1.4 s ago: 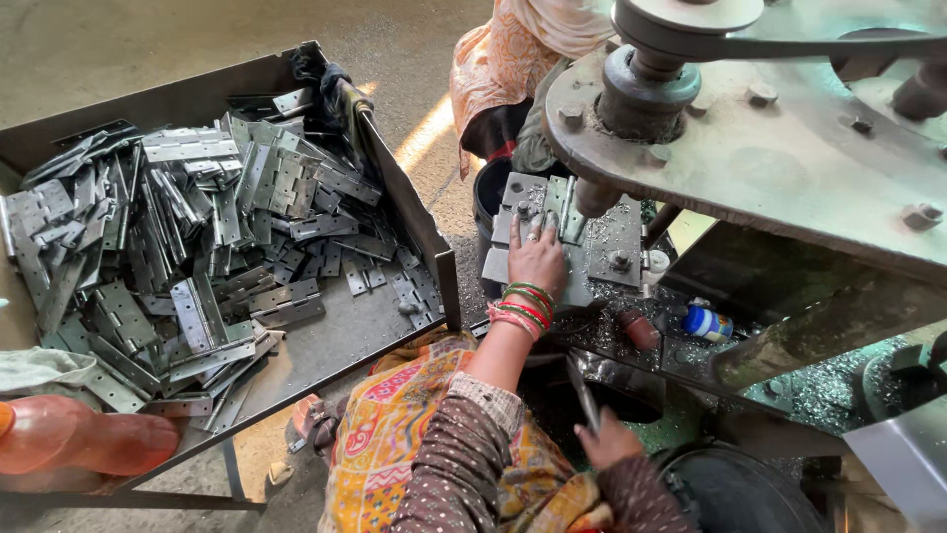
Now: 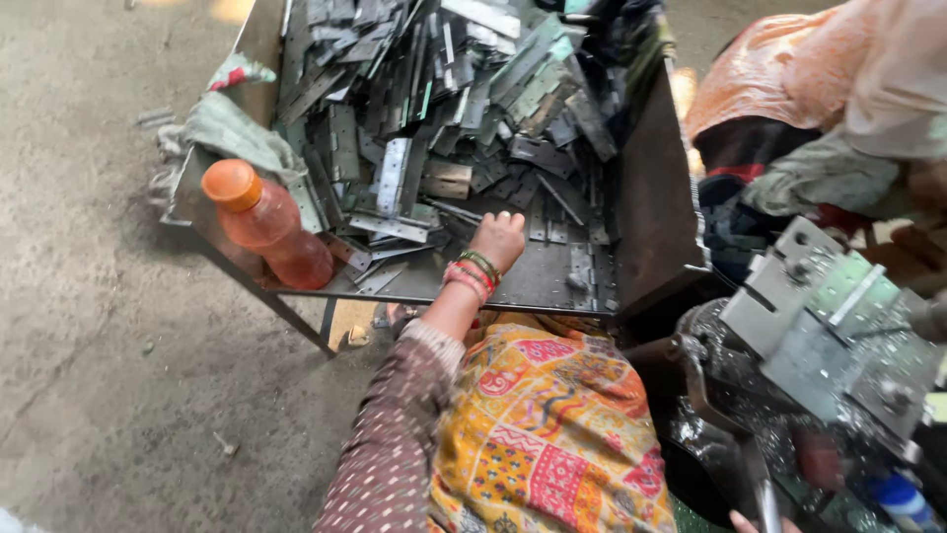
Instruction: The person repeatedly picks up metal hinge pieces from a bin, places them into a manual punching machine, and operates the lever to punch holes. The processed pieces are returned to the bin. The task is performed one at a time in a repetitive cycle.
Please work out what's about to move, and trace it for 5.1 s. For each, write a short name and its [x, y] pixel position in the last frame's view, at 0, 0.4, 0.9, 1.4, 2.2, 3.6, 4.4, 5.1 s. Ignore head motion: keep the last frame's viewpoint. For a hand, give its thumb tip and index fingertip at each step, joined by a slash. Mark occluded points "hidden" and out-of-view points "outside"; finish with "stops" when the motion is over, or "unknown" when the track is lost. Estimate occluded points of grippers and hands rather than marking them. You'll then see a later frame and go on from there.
steel hinge: hidden [748, 326] [830, 364] [843, 350] [829, 333] [846, 307] [801, 347] [827, 349]
metal machine lever: [765, 496] [736, 473] [743, 471] [730, 466] [708, 477] [733, 468] [741, 468] [720, 466]
left hand: [516, 236]/[513, 239] [722, 351]/[755, 347] [792, 407]/[802, 375] [814, 387]/[804, 356] [816, 364]/[797, 343] [810, 351]/[797, 340] [812, 375]/[823, 349] [803, 378]/[801, 345]
right hand: [724, 497]/[744, 507] [716, 493]/[738, 509] [717, 494]/[750, 508] [707, 488]/[730, 500] [691, 495]/[722, 498] [711, 489]/[734, 504] [725, 488]/[752, 496] [698, 487]/[724, 495]

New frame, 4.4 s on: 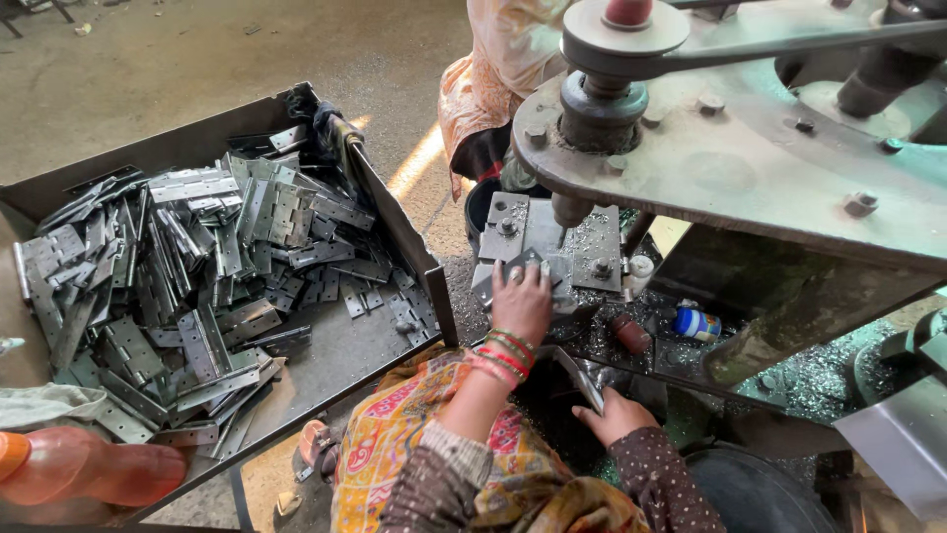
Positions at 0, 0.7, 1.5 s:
steel hinge: [533, 277] [550, 267] [549, 247]
right hand: [577, 409]/[606, 400] [578, 421]/[603, 412] [576, 427]/[601, 419]

